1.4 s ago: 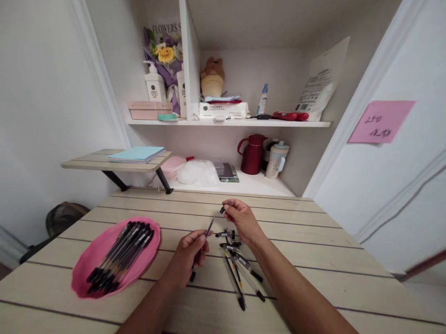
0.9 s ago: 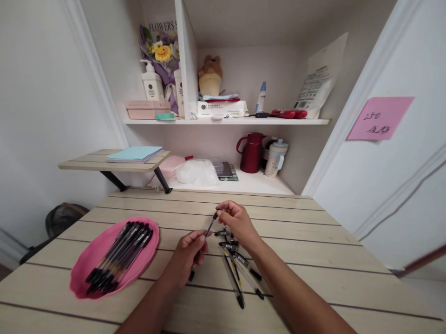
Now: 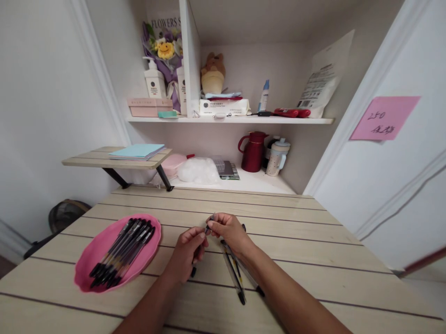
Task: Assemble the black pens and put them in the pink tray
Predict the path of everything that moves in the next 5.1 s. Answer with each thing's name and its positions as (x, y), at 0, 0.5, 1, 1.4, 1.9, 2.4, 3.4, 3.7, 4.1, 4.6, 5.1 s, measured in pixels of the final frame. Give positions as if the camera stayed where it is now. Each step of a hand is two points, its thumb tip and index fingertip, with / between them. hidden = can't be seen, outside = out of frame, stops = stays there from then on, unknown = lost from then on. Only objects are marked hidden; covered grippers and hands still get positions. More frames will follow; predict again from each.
left hand: (205, 233)/(207, 238) (204, 231)/(204, 241) (206, 232)/(207, 241) (207, 233)/(209, 236) (208, 234)/(211, 236) (209, 234)/(212, 235) (206, 232)/(209, 236) (205, 232)/(209, 236) (205, 231)/(208, 232) (208, 234)/(211, 237) (213, 239)/(214, 240)
right hand: (209, 224)/(213, 229) (208, 226)/(209, 224) (247, 232)/(249, 236) (253, 253)/(253, 258) (257, 253)/(257, 259) (259, 257)/(258, 260) (239, 242)/(236, 246) (243, 234)/(240, 238) (232, 225)/(228, 225) (232, 220)/(226, 219) (226, 230)/(219, 221)

